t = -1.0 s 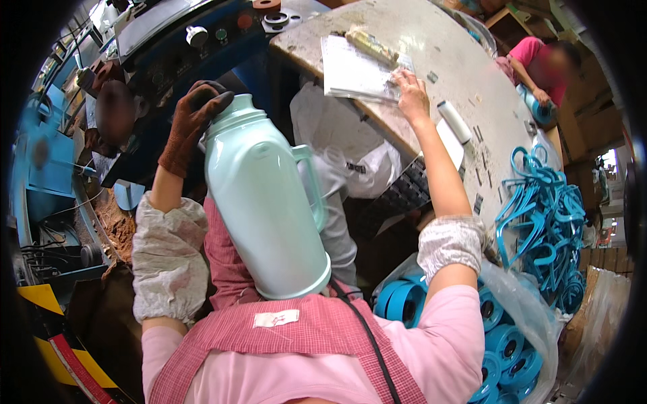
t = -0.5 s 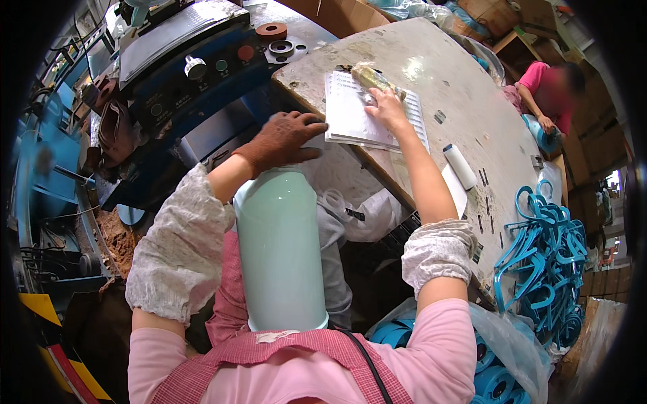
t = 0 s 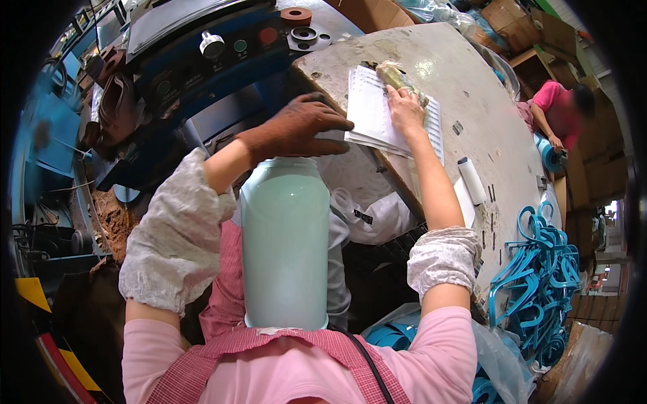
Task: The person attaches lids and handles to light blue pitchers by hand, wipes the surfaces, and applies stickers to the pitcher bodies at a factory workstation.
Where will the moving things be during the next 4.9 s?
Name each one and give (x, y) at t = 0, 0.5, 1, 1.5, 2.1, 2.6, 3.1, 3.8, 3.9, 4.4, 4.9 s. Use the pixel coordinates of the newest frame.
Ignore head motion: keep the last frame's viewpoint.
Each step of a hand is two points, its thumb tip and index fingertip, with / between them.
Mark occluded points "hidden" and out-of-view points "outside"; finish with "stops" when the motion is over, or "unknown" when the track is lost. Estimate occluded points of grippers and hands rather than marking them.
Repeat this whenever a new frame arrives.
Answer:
plain pale mint pitcher: (286, 240) (261, 240) (249, 249) (256, 244) (322, 225) outside outside outside outside outside outside
pale mint pitcher with avocado print: hidden hidden hidden hidden hidden (205, 229) (283, 262) (271, 240) (271, 240) (283, 240) (281, 257)
left hand: (336, 151)/(349, 130) (238, 239)/(244, 182) (239, 279)/(245, 213) (241, 268)/(279, 246) (252, 23)/(267, 2) (291, 297)/(299, 285) (296, 185)/(297, 155) (213, 75)/(213, 57) (221, 71)/(226, 51) (211, 113)/(232, 109) (231, 148)/(236, 146)
right hand: (389, 100)/(389, 86) (382, 107)/(371, 88) (298, 264)/(285, 244) (364, 200)/(354, 177) (378, 135)/(366, 111) (456, 28)/(488, 21) outside (164, 45)/(163, 24) (300, 189)/(307, 168) (409, 340)/(429, 316) (438, 317)/(442, 316)

